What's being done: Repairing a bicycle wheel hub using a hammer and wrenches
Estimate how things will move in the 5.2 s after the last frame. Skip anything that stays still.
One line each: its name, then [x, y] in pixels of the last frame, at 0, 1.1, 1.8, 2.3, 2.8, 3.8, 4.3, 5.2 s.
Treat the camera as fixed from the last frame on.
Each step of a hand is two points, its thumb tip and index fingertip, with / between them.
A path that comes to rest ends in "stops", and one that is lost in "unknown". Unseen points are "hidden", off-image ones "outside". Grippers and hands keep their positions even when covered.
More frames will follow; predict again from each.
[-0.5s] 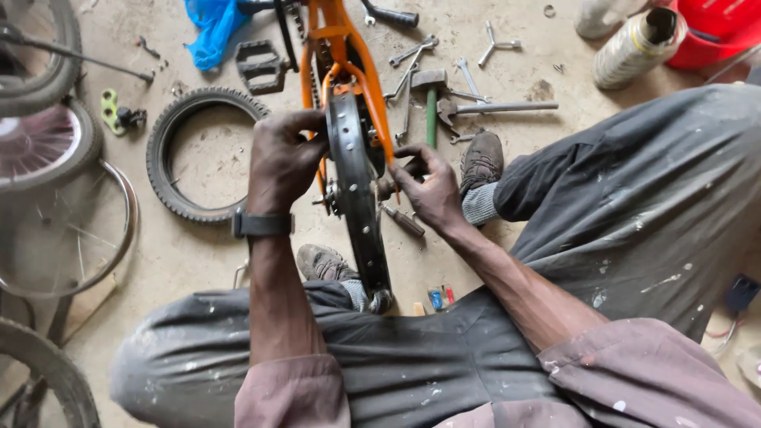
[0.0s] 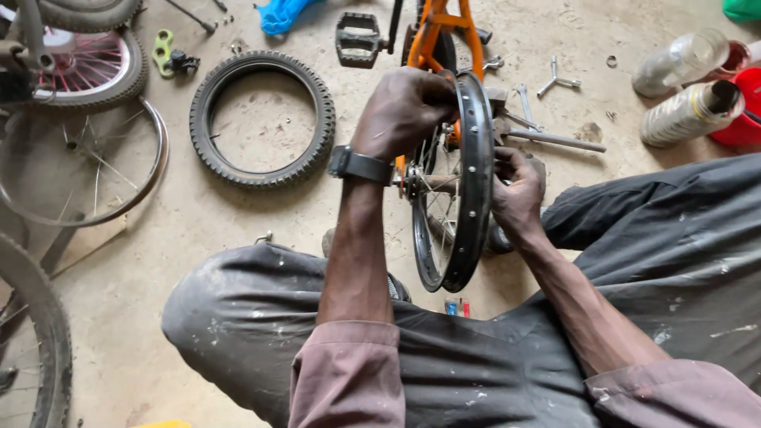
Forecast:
black spoked bicycle wheel without tire: [452, 184] [442, 168] [435, 169] [431, 174] [427, 173] [434, 172] stops
left hand: [452, 111]/[459, 91] [450, 101]/[453, 95] [448, 95]/[442, 89] [439, 81]/[436, 95] [438, 81]/[428, 93] [446, 93]/[440, 90] stops
right hand: [476, 169]/[485, 154] [472, 154]/[479, 144] stops

